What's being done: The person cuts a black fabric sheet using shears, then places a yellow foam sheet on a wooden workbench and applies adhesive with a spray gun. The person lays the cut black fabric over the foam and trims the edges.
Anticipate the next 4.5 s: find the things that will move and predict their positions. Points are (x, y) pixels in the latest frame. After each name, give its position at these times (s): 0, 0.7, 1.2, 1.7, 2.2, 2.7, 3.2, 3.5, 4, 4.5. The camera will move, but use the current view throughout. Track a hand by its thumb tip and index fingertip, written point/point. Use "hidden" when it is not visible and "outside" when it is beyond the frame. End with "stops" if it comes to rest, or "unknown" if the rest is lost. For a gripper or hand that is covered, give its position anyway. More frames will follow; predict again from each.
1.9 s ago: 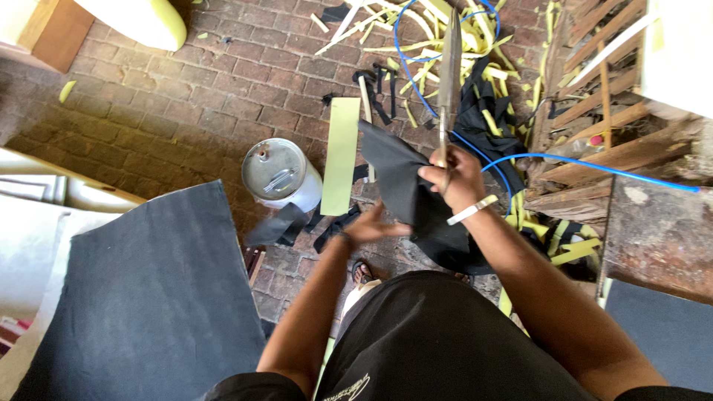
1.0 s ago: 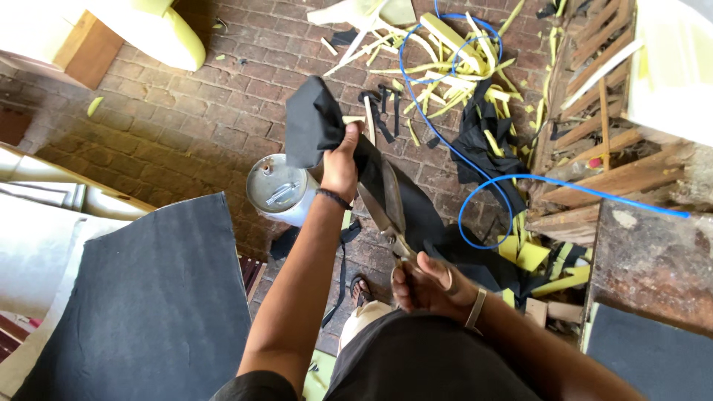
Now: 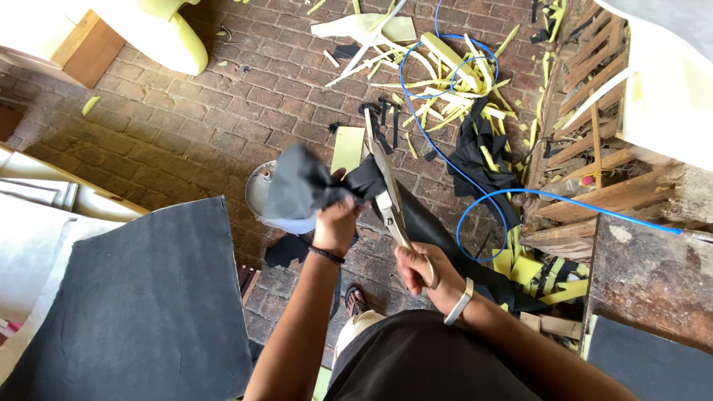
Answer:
large metal shears: (392, 212) (393, 261) (374, 243) (381, 228) (394, 220) (406, 230) (423, 250) (437, 271) (423, 274) (384, 236)
long black fabric scrap: (368, 184) (372, 180) (369, 197) (360, 209) (378, 214) (378, 214) (378, 214) (378, 214) (383, 212) (345, 225)
black fabric offcut: hidden hidden hidden (277, 193) (409, 166) hidden hidden hidden hidden hidden
left hand: (347, 199)/(345, 179) (311, 144)/(319, 137) (327, 172)/(313, 156) (283, 203)/(289, 184) (338, 192)/(346, 185) (340, 249)/(339, 246) (365, 245)/(366, 237) (367, 250)/(364, 240) (344, 211)/(340, 210) (321, 232)/(318, 227)
right hand: (400, 248)/(405, 269) (417, 285)/(409, 318) (397, 275)/(366, 285) (378, 258)/(391, 275) (394, 259)/(401, 271) (404, 253)/(408, 262) (417, 266)/(430, 279) (438, 300)/(442, 300) (427, 298)/(433, 306) (410, 260)/(418, 276)

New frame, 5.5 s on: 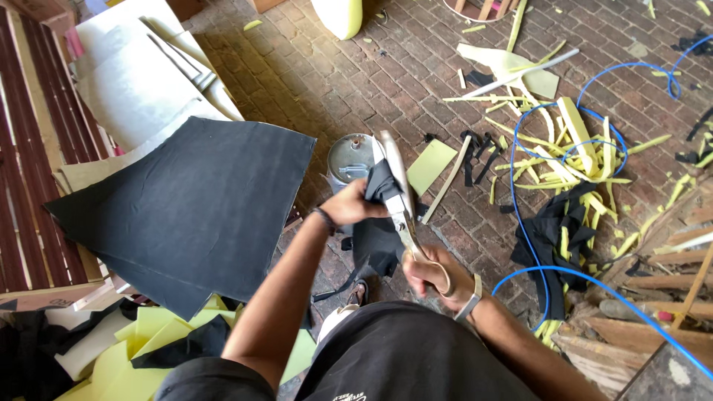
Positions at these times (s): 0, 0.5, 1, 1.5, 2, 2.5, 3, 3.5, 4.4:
large metal shears: (405, 223) (419, 146) (465, 119) (469, 132) (393, 224) (402, 203) (407, 229) (399, 211) (395, 238)
long black fabric scrap: (379, 217) (356, 209) (381, 186) (378, 185) (378, 121) (359, 173) (367, 152) (367, 140) (378, 182)
left hand: (389, 215)/(394, 195) (365, 193)/(361, 185) (317, 205)/(307, 175) (370, 144)/(359, 151) (387, 126)/(386, 125) (373, 209)/(374, 185) (373, 159)/(373, 156) (367, 159)/(371, 154) (366, 206)/(382, 185)
right hand: (408, 266)/(412, 273) (388, 213)/(402, 203) (423, 182)/(434, 171) (446, 187)/(451, 203) (392, 255)/(375, 263) (399, 251)/(397, 257) (414, 287)/(412, 283) (407, 239)/(383, 249) (389, 271)/(406, 278)

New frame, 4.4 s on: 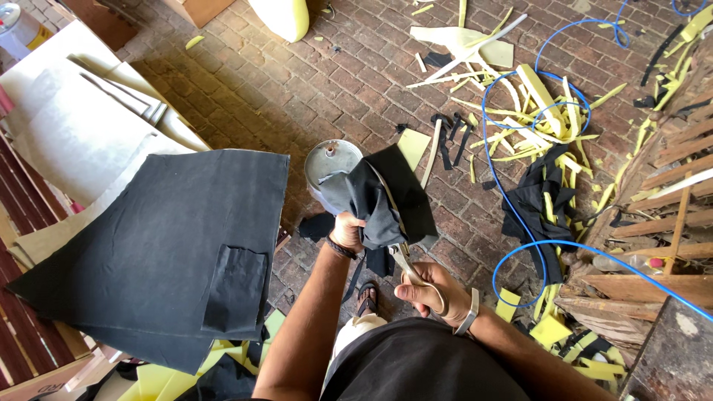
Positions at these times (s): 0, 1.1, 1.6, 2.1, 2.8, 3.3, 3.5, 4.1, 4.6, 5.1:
large metal shears: (401, 256) (383, 157) (431, 237) (481, 173) (470, 131) (422, 239) (402, 240) (390, 239) (415, 226) (435, 160)
long black fabric scrap: (377, 200) (375, 205) (391, 198) (334, 209) (420, 180) (376, 138) (410, 181) (380, 203) (350, 217) (403, 210)
left hand: (367, 223)/(381, 199) (384, 220)/(394, 219) (386, 195)/(389, 207) (338, 180)/(345, 183) (422, 236)/(419, 214) (357, 174)/(353, 167) (369, 193)/(366, 180) (366, 226)/(369, 179) (354, 199)/(353, 190) (394, 212)/(393, 199)
right hand: (399, 291)/(417, 294) (403, 225)/(396, 253) (448, 217)/(429, 252) (484, 202)/(473, 226) (417, 174)/(426, 162) (426, 285)/(432, 283) (401, 283)/(407, 283) (404, 287)/(410, 292) (415, 278)/(427, 279) (402, 212)/(411, 208)

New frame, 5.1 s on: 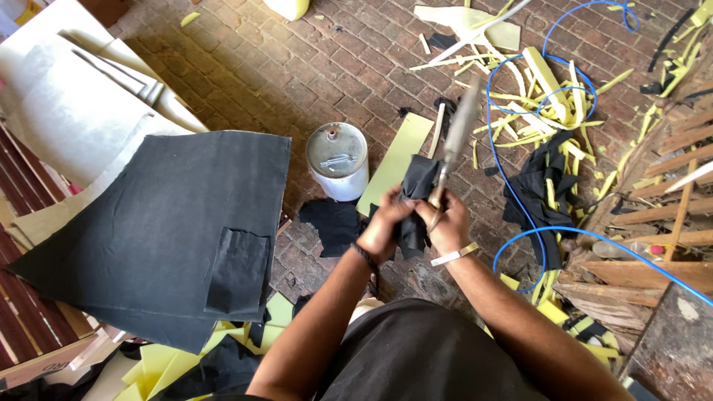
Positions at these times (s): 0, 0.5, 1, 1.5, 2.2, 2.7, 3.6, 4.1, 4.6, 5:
large metal shears: (451, 150) (428, 218) (414, 225) (408, 233) (436, 214) (537, 249) outside outside outside outside
long black fabric scrap: (416, 200) (362, 141) (417, 186) (411, 208) (397, 223) hidden hidden hidden hidden hidden
left hand: (407, 202)/(405, 189) (358, 162)/(353, 158) (395, 202)/(389, 197) (391, 224)/(381, 211) (337, 214)/(322, 199) (390, 205)/(390, 201) (568, 373)/(589, 362) outside outside outside
right hand: (415, 203)/(424, 199) (429, 261)/(436, 259) (414, 275)/(423, 268) (410, 272)/(416, 277) (432, 261)/(437, 269) (503, 261)/(494, 273) outside outside outside outside

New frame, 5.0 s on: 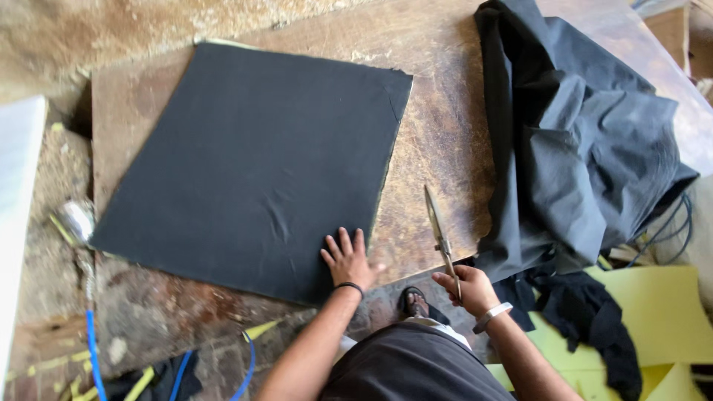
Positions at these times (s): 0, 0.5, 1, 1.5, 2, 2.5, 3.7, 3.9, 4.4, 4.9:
large metal shears: (441, 239) (434, 210) (422, 180) (428, 163) (437, 237) (371, 232) (379, 229) (381, 229) (401, 253) (410, 285)
square foam panel covered in black fabric: (267, 167) (319, 176) (311, 214) (303, 215) (341, 199) (334, 191) (292, 223) (303, 219) stops
left hand: (382, 266)/(358, 229) (363, 293)/(365, 281) (308, 344)/(273, 368) (333, 318)/(328, 317) (285, 291)/(272, 293) (373, 303)/(362, 300) (359, 291)/(318, 275) (346, 284)/(299, 265) (332, 310)/(329, 313) (341, 318)/(344, 319)
right hand: (434, 275)/(441, 283) (438, 243)/(450, 248) (427, 213)/(445, 210) (436, 191)/(445, 184) (457, 262)/(458, 256) (389, 258)/(399, 250) (400, 251)/(407, 243) (398, 251)/(408, 244) (433, 267)/(439, 264) (435, 284)/(446, 281)

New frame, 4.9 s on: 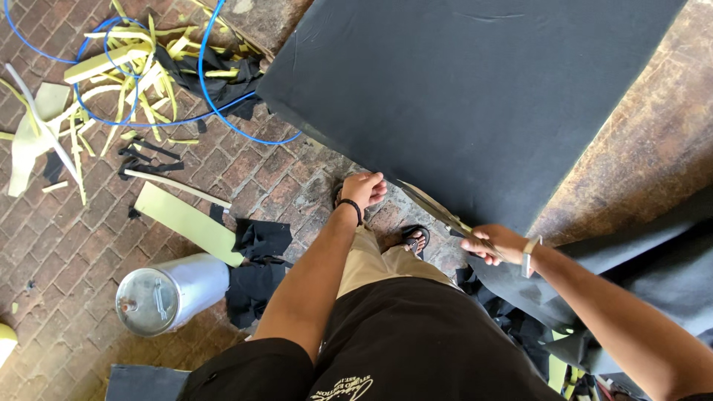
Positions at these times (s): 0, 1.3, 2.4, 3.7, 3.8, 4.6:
large metal shears: (446, 221) (416, 194) (302, 130) (275, 98) (271, 90) outside
thin black fabric strip: hidden hidden (307, 156) (222, 193) (224, 175) hidden
left hand: (380, 174)/(380, 178) (380, 178)/(383, 180) (344, 243)/(346, 242) (195, 205)/(197, 208) (188, 184)/(192, 187) (210, 73)/(216, 80)
right hand: (462, 243)/(470, 252) (432, 216)/(445, 225) (309, 150)/(326, 157) (289, 122)/(307, 126) (285, 115)/(305, 120) (324, 6)/(327, 23)

